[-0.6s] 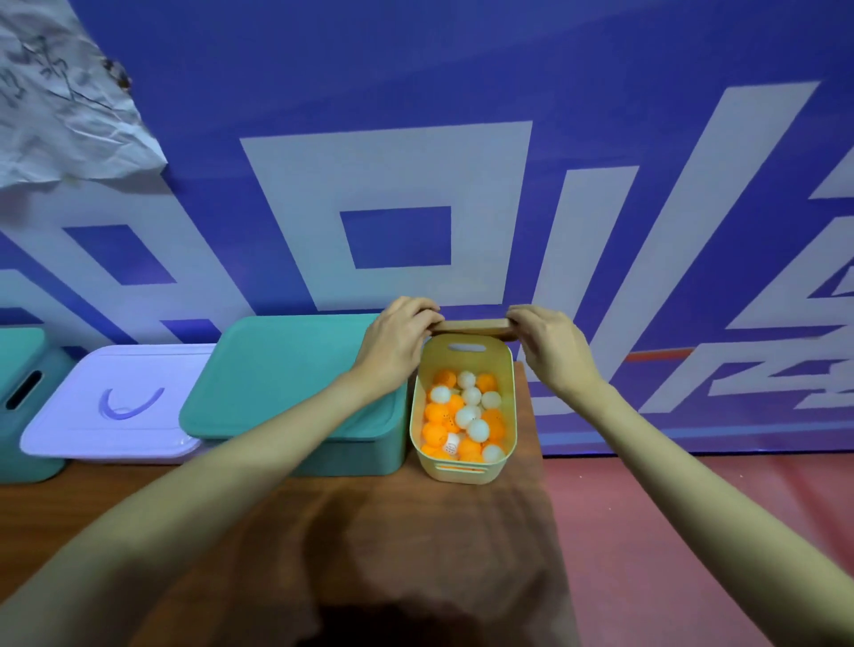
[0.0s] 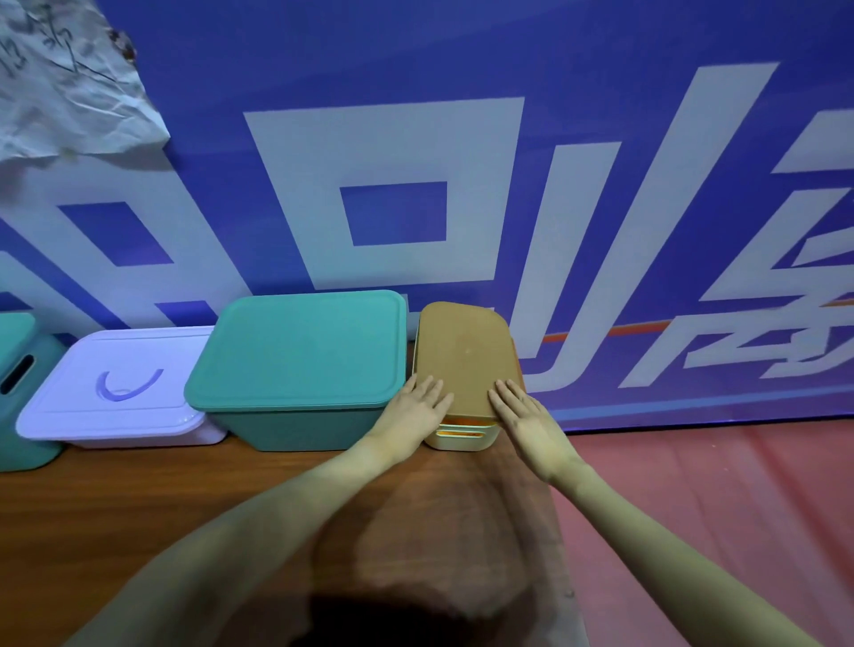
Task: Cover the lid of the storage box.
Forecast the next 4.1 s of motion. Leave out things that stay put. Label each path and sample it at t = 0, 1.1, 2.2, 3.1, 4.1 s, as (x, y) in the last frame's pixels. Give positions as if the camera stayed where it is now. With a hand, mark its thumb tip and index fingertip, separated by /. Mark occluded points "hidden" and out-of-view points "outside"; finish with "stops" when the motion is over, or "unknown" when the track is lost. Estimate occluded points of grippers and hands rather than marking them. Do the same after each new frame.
left hand: (420, 406)/(451, 378) (427, 398)/(417, 401) (433, 391)/(424, 384) (432, 314)/(431, 315) (436, 332)/(432, 320)
right hand: (515, 417)/(492, 382) (489, 388)/(498, 377) (503, 380)/(515, 356) (487, 345)/(493, 321) (491, 351)/(499, 323)

